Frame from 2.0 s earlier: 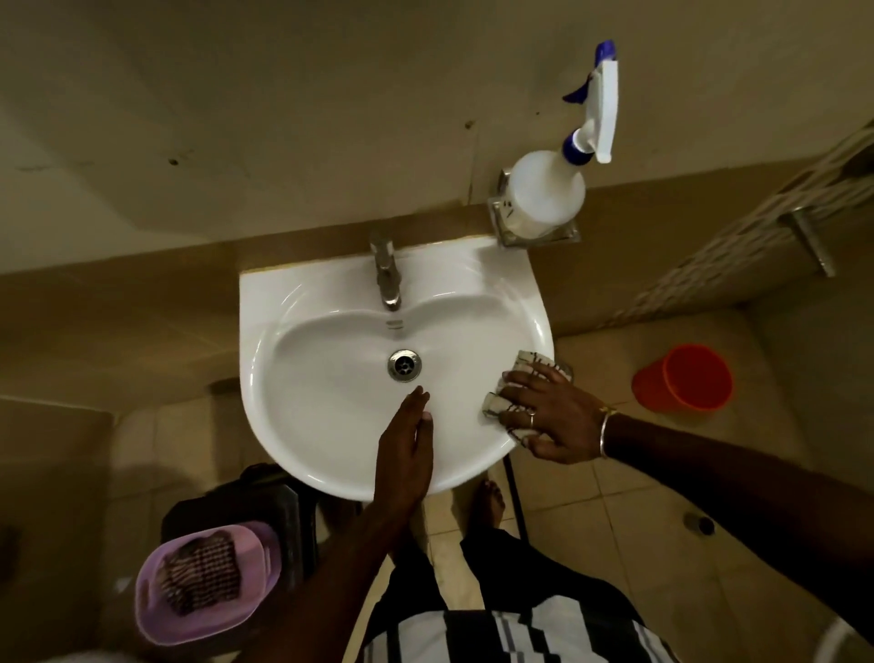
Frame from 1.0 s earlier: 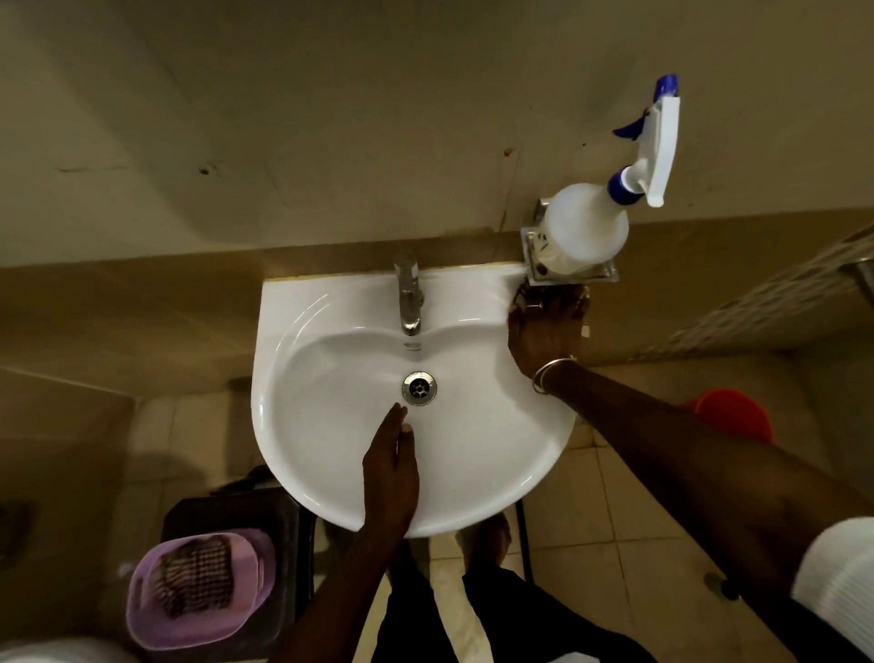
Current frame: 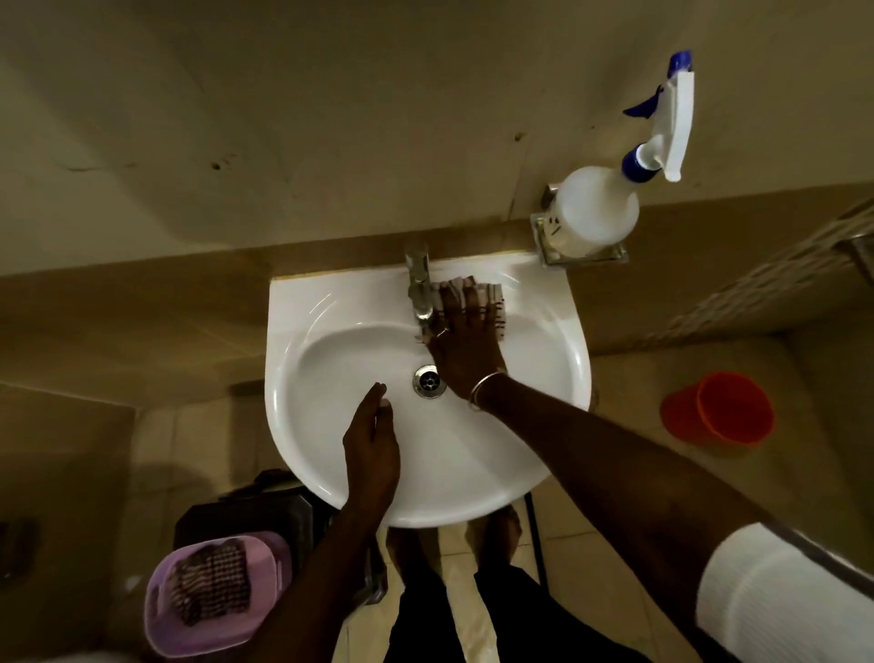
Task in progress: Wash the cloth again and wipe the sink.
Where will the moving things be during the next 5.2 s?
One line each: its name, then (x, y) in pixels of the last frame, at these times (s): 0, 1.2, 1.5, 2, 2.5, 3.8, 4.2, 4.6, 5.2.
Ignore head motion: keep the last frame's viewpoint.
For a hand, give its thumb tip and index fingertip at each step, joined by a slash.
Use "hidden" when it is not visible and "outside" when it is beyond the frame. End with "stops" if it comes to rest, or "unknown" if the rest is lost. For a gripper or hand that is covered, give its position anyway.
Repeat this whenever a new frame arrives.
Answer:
beige plaid cloth: (468, 306) (523, 418) (457, 466) (332, 415) (374, 343) (377, 298) (462, 317) (473, 281) (426, 319)
left hand: (379, 406)/(379, 383) (377, 424)/(385, 410) (339, 412)/(347, 399) (266, 375)/(278, 364) (270, 342)/(282, 329) (302, 347)/(309, 334) (312, 342)/(320, 329) (333, 333)/(339, 321) (331, 335)/(336, 321)
right hand: (433, 334)/(432, 294) (475, 458)/(486, 412) (391, 495)/(421, 450) (284, 437)/(315, 388) (327, 312)/(369, 340) (359, 334)/(345, 299) (440, 346)/(428, 317) (444, 284)/(442, 264) (406, 333)/(436, 303)

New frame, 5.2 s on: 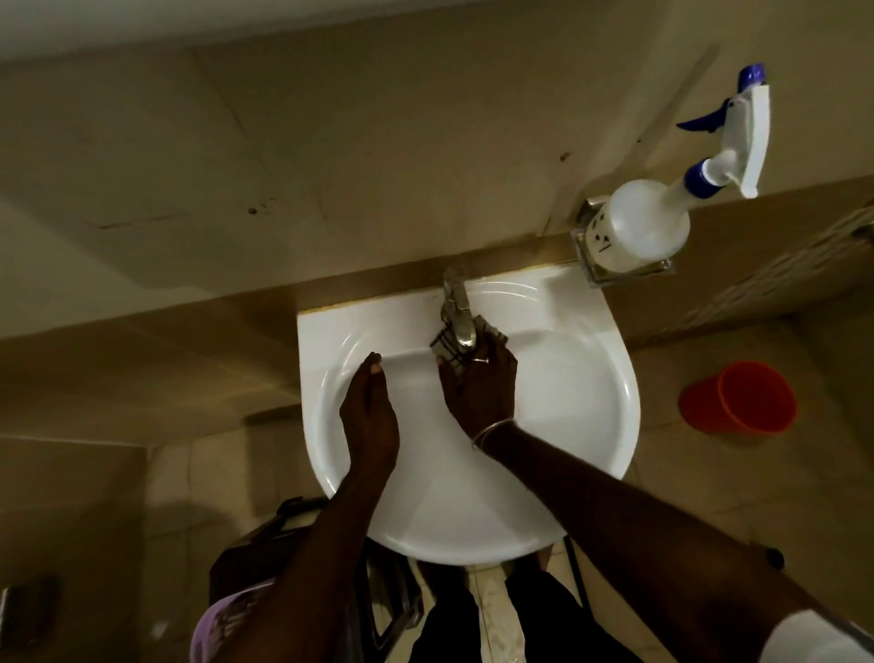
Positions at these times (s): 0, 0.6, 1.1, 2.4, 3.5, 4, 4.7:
beige plaid cloth: (464, 343) (407, 314) (446, 367) (456, 342) (465, 365) (477, 335) (413, 393)
left hand: (373, 370)/(373, 354) (355, 380)/(361, 362) (354, 384)/(360, 366) (380, 387)/(385, 370) (391, 365)/(394, 347) (382, 375)/(385, 357) (411, 389)/(419, 379)
right hand: (445, 359)/(472, 326) (404, 342)/(407, 304) (452, 381)/(437, 355) (455, 376)/(460, 329) (465, 404)/(471, 351) (458, 358)/(467, 329) (416, 408)/(429, 369)

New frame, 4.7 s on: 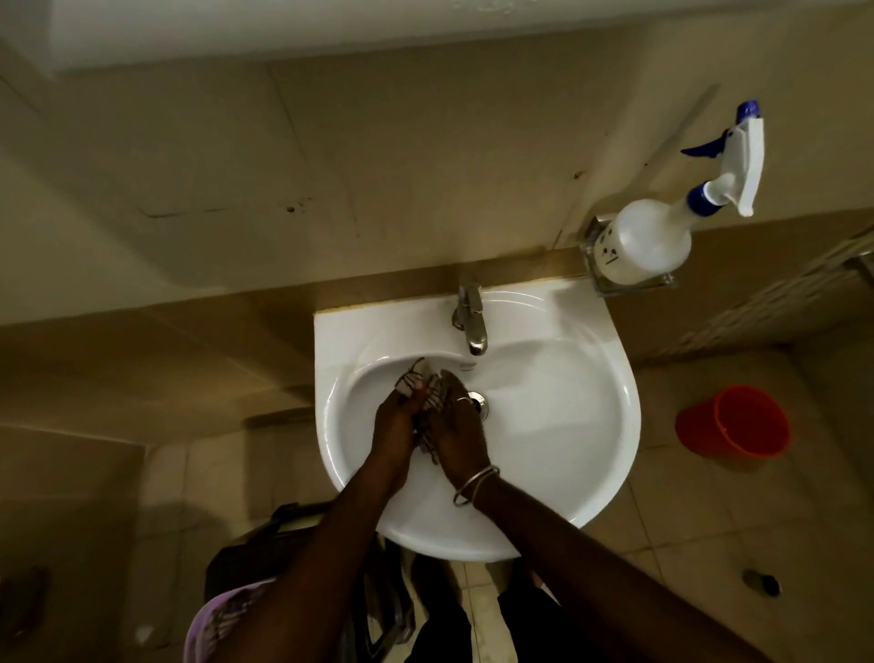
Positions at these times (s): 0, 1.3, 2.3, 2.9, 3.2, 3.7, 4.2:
beige plaid cloth: (425, 391) (444, 426) (410, 323) (331, 342) (316, 407) (356, 504) (484, 547)
left hand: (423, 387)/(430, 379) (442, 412)/(434, 405) (367, 327)/(361, 316) (298, 378)/(304, 366) (293, 429)/(297, 418) (333, 511)/(333, 493) (426, 514)/(424, 486)
right hand: (427, 406)/(440, 370) (454, 403)/(469, 398) (386, 346)/(418, 310) (320, 376)/(320, 337) (313, 444)/(295, 410) (377, 556)/(337, 523) (517, 567)/(475, 564)

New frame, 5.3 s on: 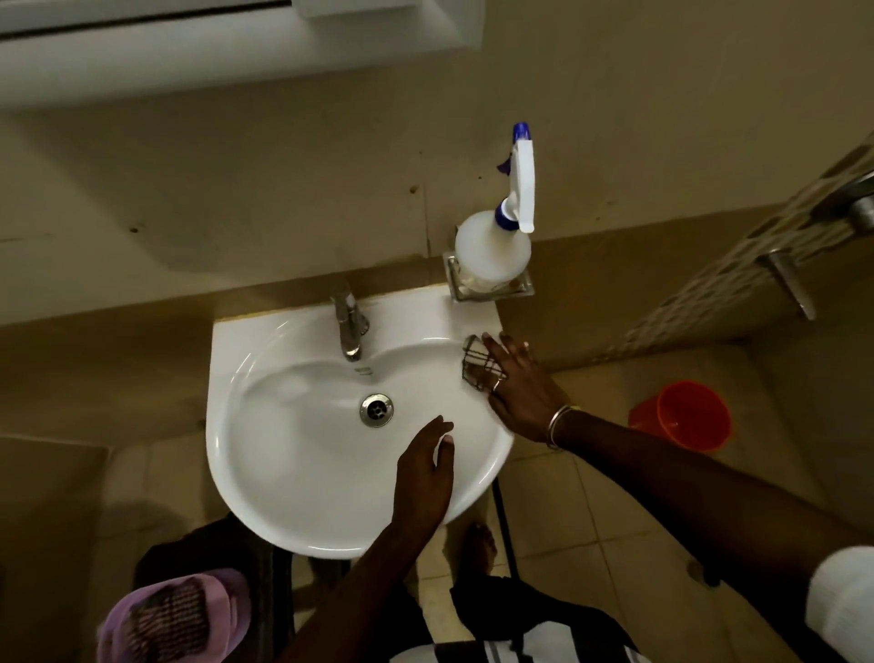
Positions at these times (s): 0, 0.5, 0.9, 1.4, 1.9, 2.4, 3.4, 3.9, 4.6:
beige plaid cloth: (482, 364) (419, 307) (398, 331) (402, 357) (449, 380) (434, 452) (274, 399) (344, 378) (348, 390)
left hand: (446, 437)/(451, 423) (378, 449)/(383, 431) (345, 458)/(351, 440) (341, 454)/(347, 437) (348, 456)/(356, 442) (305, 450)/(317, 436) (186, 403)/(220, 392) (206, 386)/(230, 376) (210, 390)/(231, 376)
right hand: (492, 394)/(470, 366) (406, 339)/(400, 304) (403, 363)/(367, 329) (413, 378)/(382, 379) (452, 412)/(442, 398) (397, 492)/(413, 457) (239, 396)/(284, 392) (303, 327)/(361, 354) (315, 406)/(326, 401)

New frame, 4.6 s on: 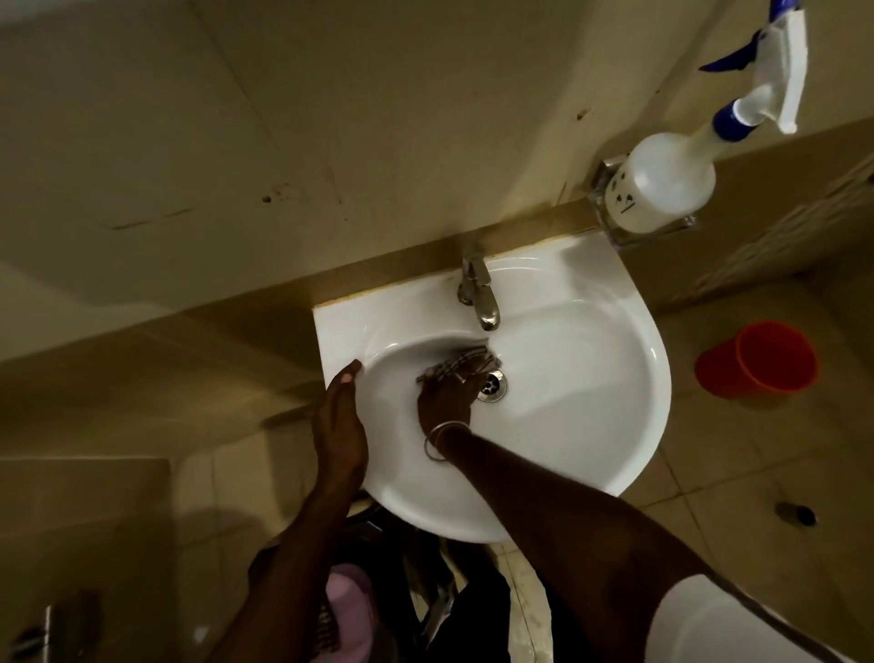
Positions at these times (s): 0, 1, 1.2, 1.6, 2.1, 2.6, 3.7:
beige plaid cloth: (460, 366) (480, 398) (458, 437) (456, 495) (477, 459) (481, 495) (309, 661)
left hand: (345, 379)/(359, 363) (392, 409)/(402, 394) (390, 423)/(402, 407) (392, 452)/(398, 435) (451, 464)/(461, 456) (457, 494)/(436, 482) (298, 662)/(293, 637)
right hand: (432, 387)/(436, 381) (478, 436)/(461, 396) (461, 459)/(440, 433) (453, 510)/(440, 490) (501, 466)/(479, 423) (487, 483)/(483, 472) (317, 656)/(323, 625)

